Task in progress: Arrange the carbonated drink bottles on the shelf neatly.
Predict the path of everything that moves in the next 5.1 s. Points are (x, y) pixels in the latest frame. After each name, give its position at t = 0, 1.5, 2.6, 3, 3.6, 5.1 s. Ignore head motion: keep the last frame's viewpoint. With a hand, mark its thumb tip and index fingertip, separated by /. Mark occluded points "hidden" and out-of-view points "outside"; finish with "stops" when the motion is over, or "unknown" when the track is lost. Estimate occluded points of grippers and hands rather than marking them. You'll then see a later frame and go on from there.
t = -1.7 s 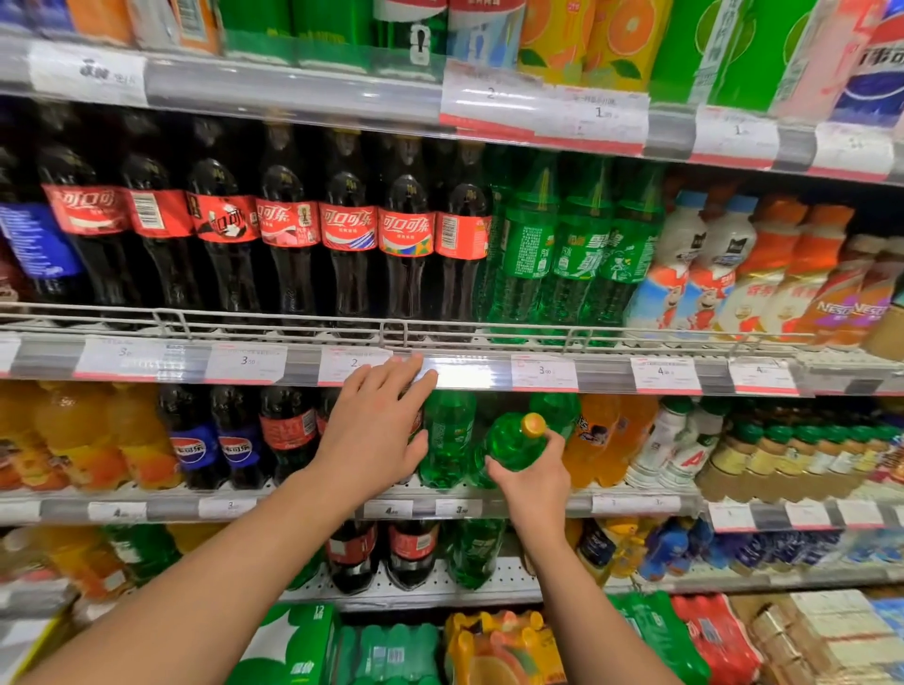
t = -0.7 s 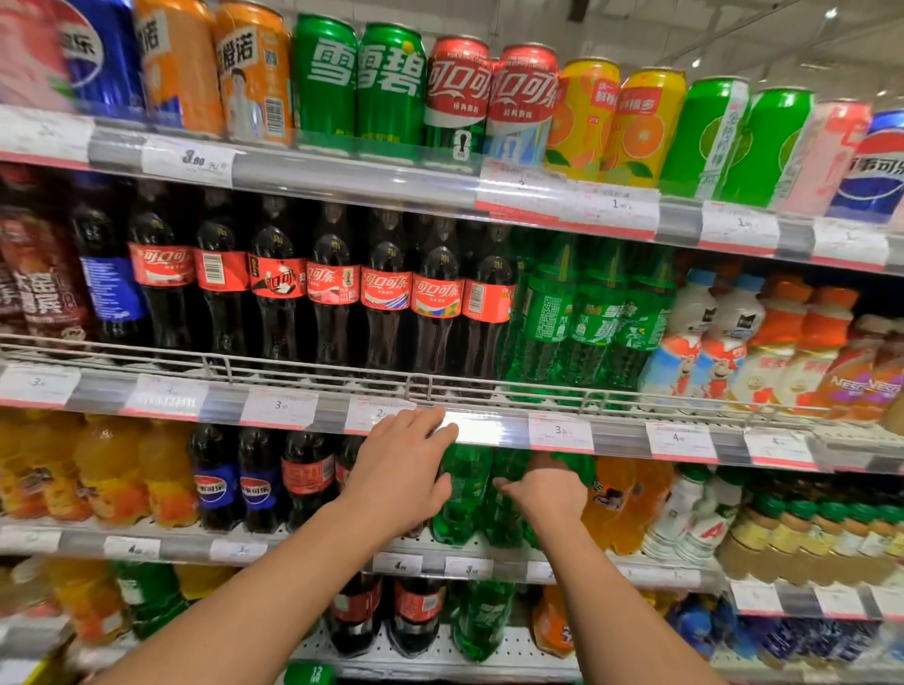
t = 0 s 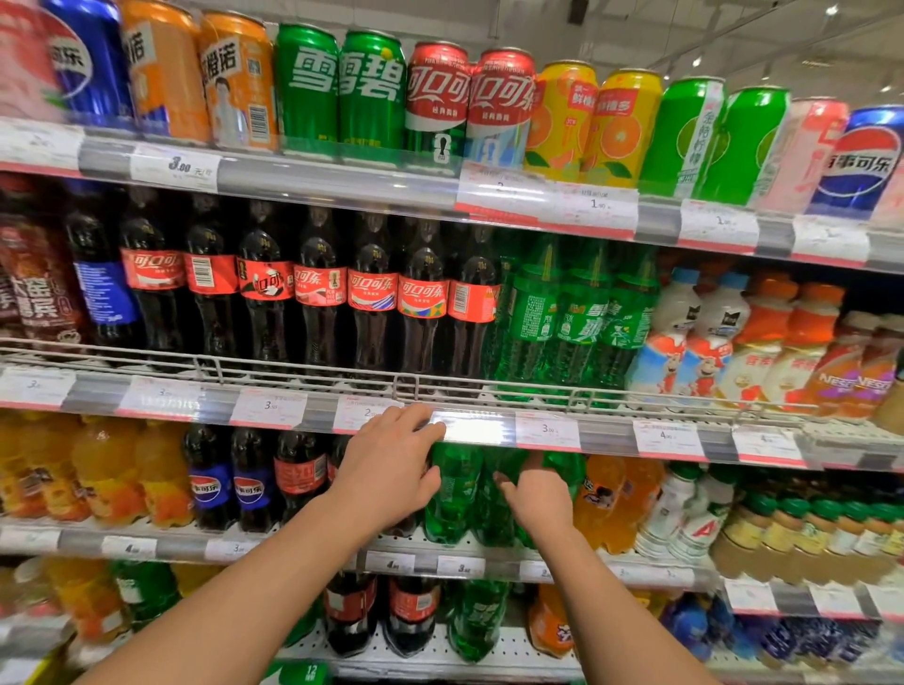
green soda bottle with yellow cap: (496, 500) (488, 484) stops
blue Pepsi can: (859, 165) (859, 165) (859, 165) (853, 167) outside (427, 305)
left hand: (440, 467)/(443, 427) (681, 351)/(699, 293) (732, 300)/(718, 253) (744, 298)/(719, 252) (745, 300)/(724, 250) (134, 344)/(176, 324)
right hand: (500, 476)/(522, 504) (676, 470)/(670, 438) outside (883, 153)/outside outside (388, 282)/(429, 168)

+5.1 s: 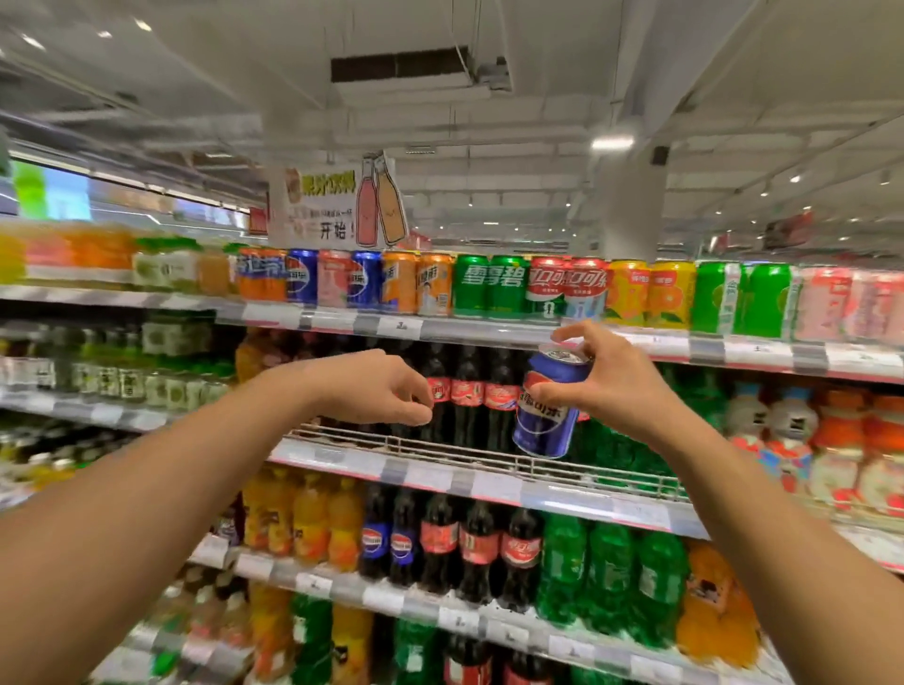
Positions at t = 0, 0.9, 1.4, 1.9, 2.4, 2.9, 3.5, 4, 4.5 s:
blue Pepsi can: (548, 403) (411, 367) (379, 336) (376, 321) (358, 293) (320, 267) (331, 278) (344, 279) (343, 279)
pink soda can: (333, 278) (333, 278) (333, 278) (333, 269) (302, 265) (245, 296) (229, 314) (232, 323) (254, 329)
left hand: (436, 414)/(437, 408) (317, 375)/(324, 373) (331, 284)/(326, 237) (342, 288)/(327, 250) (320, 279)/(288, 238) (262, 300)/(242, 264) (246, 319)/(229, 281) (248, 328)/(233, 291) (269, 328)/(258, 291)
right hand: (533, 391)/(550, 340) (393, 357)/(404, 320) (353, 326)/(368, 290) (349, 309)/(362, 280) (329, 286)/(346, 251) (294, 267)/(304, 234) (308, 276)/(315, 249) (324, 272)/(332, 249) (308, 287)/(306, 271)

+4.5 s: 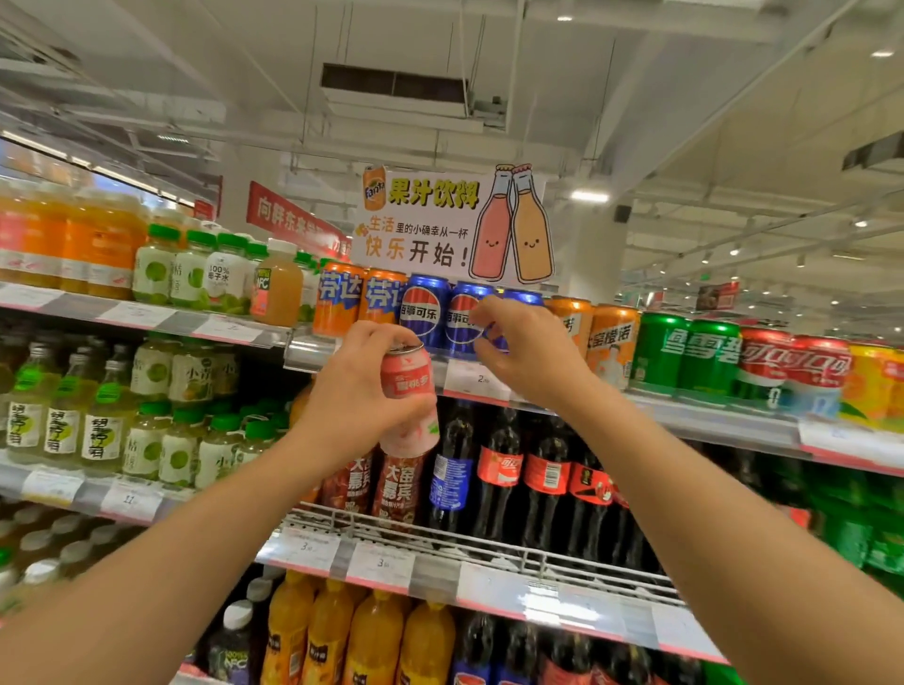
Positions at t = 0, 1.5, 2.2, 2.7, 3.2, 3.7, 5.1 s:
pink soda can: (408, 401) outside outside outside outside outside outside
left hand: (431, 400)/(416, 341) outside outside outside outside outside outside
right hand: (479, 339)/(471, 314) outside outside outside outside outside outside

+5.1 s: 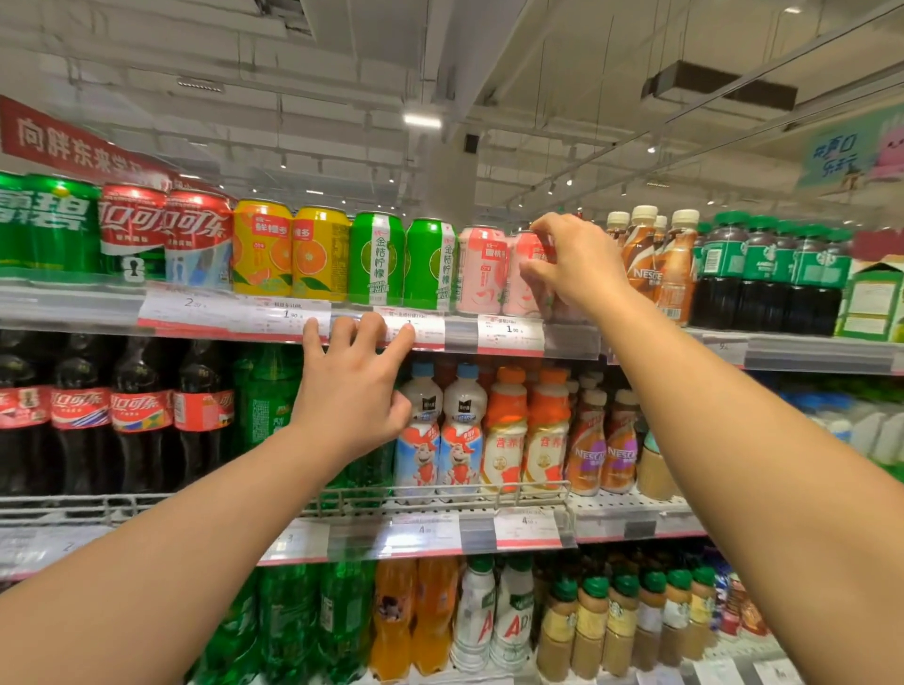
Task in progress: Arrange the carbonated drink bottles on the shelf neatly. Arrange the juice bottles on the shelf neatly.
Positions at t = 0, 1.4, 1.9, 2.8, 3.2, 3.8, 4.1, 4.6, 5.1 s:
pink soda can: (528, 275) (541, 296) hidden hidden hidden hidden hidden hidden hidden
left hand: (396, 399)/(397, 336) (348, 409)/(355, 394) outside unknown
right hand: (518, 267)/(532, 233) (394, 481)/(397, 439) outside unknown

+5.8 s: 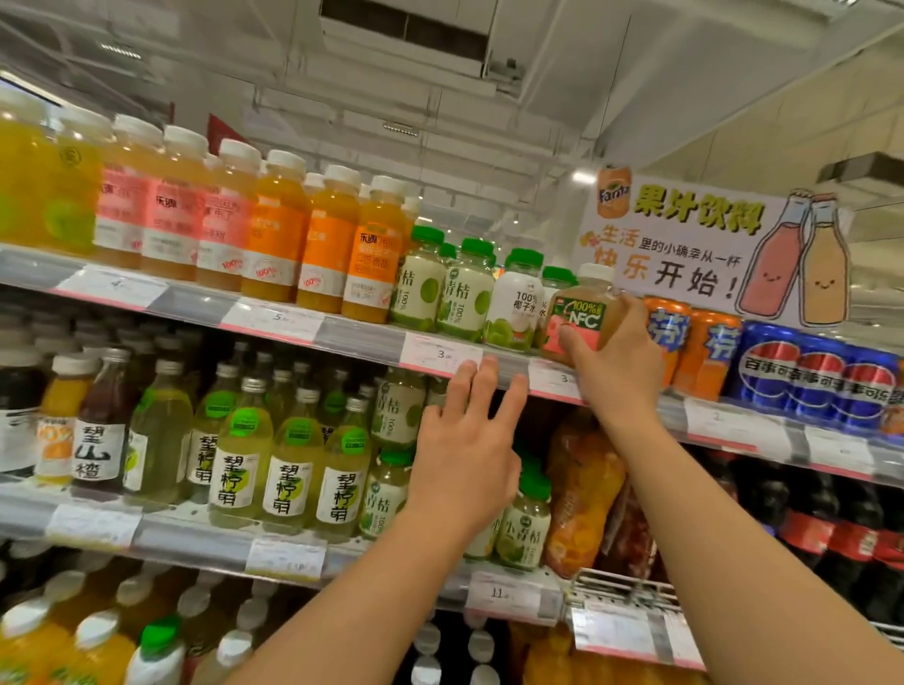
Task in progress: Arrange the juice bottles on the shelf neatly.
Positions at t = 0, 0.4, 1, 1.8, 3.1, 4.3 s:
NFC juice bottle with white cap: (582, 316) (621, 326) (476, 550) outside outside (142, 655)
white coconut water bottle with green cap: (155, 658) (155, 658) (155, 658) (155, 658) (90, 656) outside
left hand: (501, 455)/(508, 383) (507, 458)/(509, 394) outside outside/(130, 648) (70, 656)/(71, 615) outside
right hand: (563, 321)/(621, 298) (591, 341)/(660, 303) (450, 588)/(519, 505) outside/(262, 657) outside (137, 673)/(178, 643)

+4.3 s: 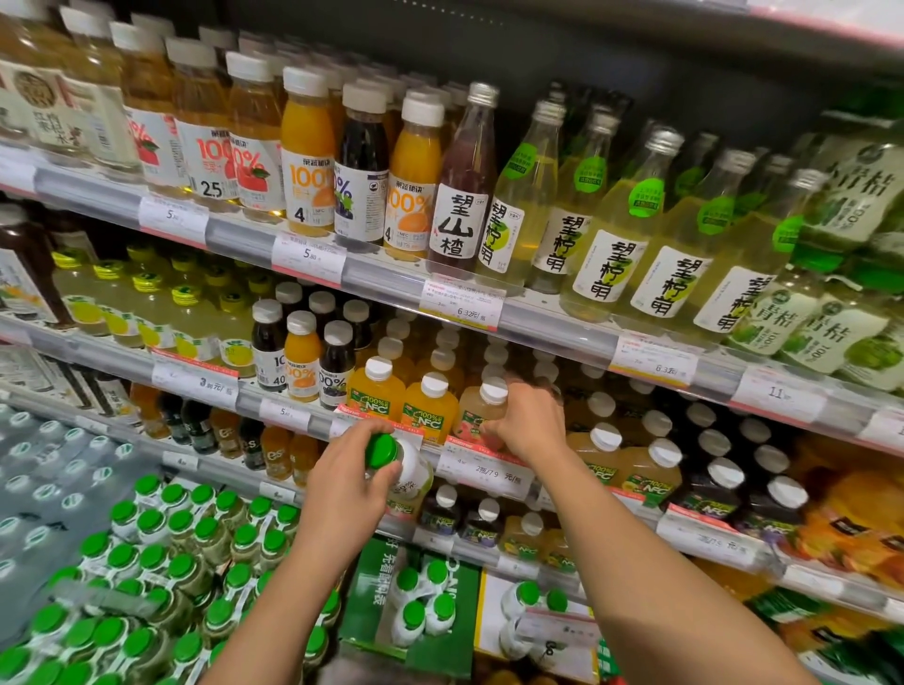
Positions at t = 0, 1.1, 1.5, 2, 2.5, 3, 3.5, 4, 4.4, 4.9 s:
white coconut water bottle with green cap: (400, 473) (494, 478) (619, 486) (859, 429) outside outside outside outside outside outside
left hand: (400, 465)/(392, 430) (511, 461)/(497, 429) (656, 468)/(657, 423) (795, 423)/(820, 369) (856, 421)/(872, 363) outside outside outside outside outside
right hand: (480, 426)/(504, 409) (487, 515)/(498, 456) (614, 526)/(630, 474) (888, 449)/outside outside outside outside outside outside outside

